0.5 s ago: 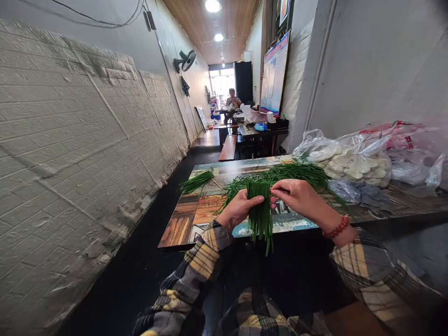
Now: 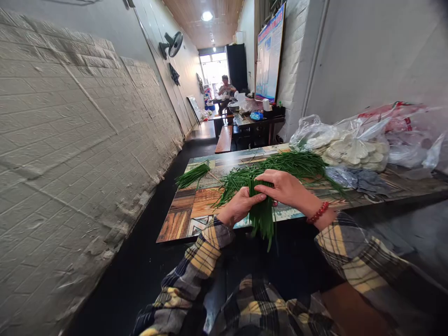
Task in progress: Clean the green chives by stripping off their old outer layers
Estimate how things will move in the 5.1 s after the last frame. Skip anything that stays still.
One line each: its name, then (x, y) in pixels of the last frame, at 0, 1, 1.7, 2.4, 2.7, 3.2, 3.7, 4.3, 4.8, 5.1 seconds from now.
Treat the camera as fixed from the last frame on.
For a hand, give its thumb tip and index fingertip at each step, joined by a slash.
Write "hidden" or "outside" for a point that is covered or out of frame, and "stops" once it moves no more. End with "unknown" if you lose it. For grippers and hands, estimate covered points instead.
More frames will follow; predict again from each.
bunch of green chives on a bamboo skewer: (262, 213) (253, 223) (258, 231) (252, 229) (249, 222) (251, 218) (251, 216) (251, 214) stops
left hand: (269, 198)/(269, 200) (255, 203)/(256, 209) (266, 210)/(263, 215) (252, 216)/(254, 216) (223, 197)/(225, 199) (228, 191)/(229, 193) (243, 178)/(241, 182) (246, 178)/(245, 180) stops
right hand: (256, 188)/(255, 184) (258, 189)/(258, 200) (258, 198)/(261, 205) (258, 203)/(258, 208) (258, 199)/(257, 202) (259, 199)/(258, 202) (260, 198)/(258, 201) (260, 196)/(258, 197) (260, 195)/(258, 193) (261, 195)/(258, 194)

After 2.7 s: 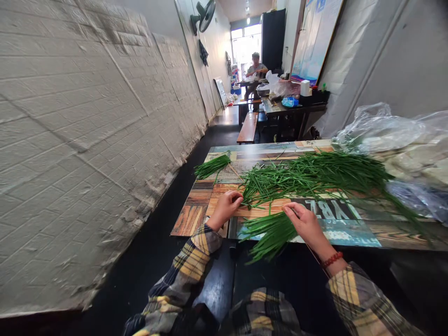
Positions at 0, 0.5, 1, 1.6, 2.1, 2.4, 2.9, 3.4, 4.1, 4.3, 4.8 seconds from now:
bunch of green chives on a bamboo skewer: (271, 233) (274, 230) (274, 228) (275, 225) (273, 222) stops
single green chive stalk: hidden hidden (272, 194) (273, 188) (274, 189) (276, 189) (284, 199) stops
left hand: (242, 197)/(244, 199) (248, 190)/(249, 192) (270, 180)/(266, 184) (274, 180)/(271, 182) (277, 186)/(273, 187) (275, 183)/(273, 183) (285, 196)/(289, 197) (284, 196)/(282, 200) (285, 199)/(288, 202) (285, 200)/(287, 201) (284, 197)/(284, 200)
right hand: (285, 208)/(282, 209) (288, 208)/(284, 211) (289, 207)/(285, 210) (289, 205)/(285, 205) (289, 203)/(286, 199) stops

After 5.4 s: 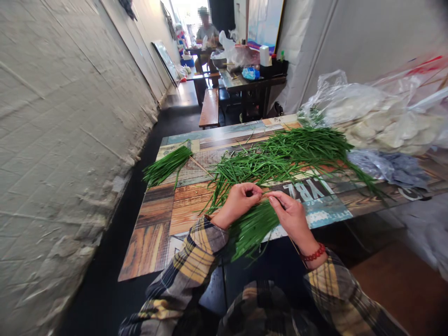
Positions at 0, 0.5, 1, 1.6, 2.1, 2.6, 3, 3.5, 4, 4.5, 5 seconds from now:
right hand: (270, 199)/(264, 196) (270, 198)/(265, 196) (271, 199)/(269, 186) (271, 199)/(268, 187) (271, 199)/(267, 188) (271, 199)/(267, 188) (270, 200)/(267, 191) stops

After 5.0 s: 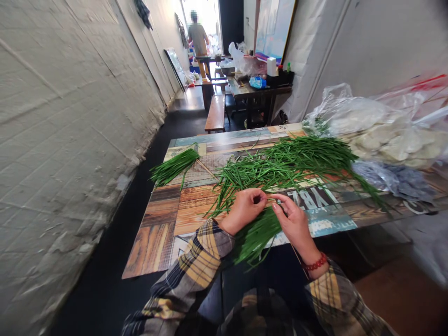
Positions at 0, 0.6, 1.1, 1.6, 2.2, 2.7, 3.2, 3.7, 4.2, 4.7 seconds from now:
single green chive stalk: hidden hidden hidden hidden (249, 190) (262, 193) (265, 195) (263, 197) (268, 201) (268, 200)
left hand: (265, 200)/(266, 203) (267, 207)/(272, 211) (234, 181)/(239, 181) (237, 188)/(244, 189) (250, 185)/(249, 188) (261, 194)/(262, 194) (263, 195)/(265, 196) (262, 191)/(262, 195) (266, 199)/(268, 200) (265, 200)/(269, 201)

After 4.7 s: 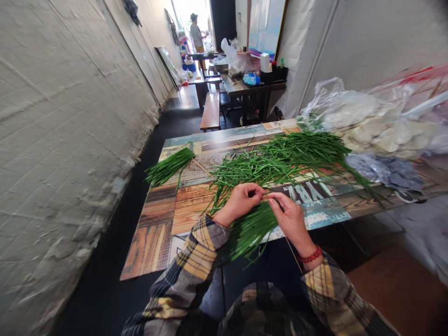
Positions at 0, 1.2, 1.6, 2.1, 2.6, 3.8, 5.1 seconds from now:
single green chive stalk: hidden hidden hidden hidden hidden (237, 182) (257, 192)
left hand: (261, 196)/(265, 197) (262, 197)/(267, 198) (261, 197)/(263, 199) (262, 197)/(267, 200) (258, 195)/(265, 197) (238, 174)/(240, 176) (257, 191)/(257, 188)
right hand: (271, 200)/(267, 198) (272, 200)/(270, 187) (271, 200)/(268, 192) (272, 200)/(268, 193) (272, 200)/(269, 198) stops

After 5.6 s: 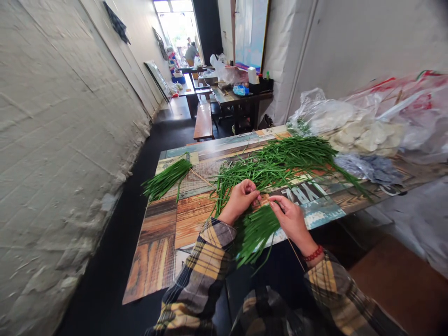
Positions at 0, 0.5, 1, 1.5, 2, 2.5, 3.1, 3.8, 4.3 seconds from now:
left hand: (261, 193)/(256, 192) (264, 193)/(260, 190) (263, 188)/(260, 191) (266, 194)/(261, 195) (267, 195)/(263, 196) (266, 197)/(264, 198) (263, 192)/(262, 196) (264, 193)/(263, 199) (262, 196)/(264, 192)
right hand: (272, 204)/(268, 201) (272, 203)/(268, 200) (270, 200)/(266, 199) (269, 199)/(265, 197) (270, 198)/(266, 197) (271, 197)/(270, 187) (270, 199)/(267, 197) stops

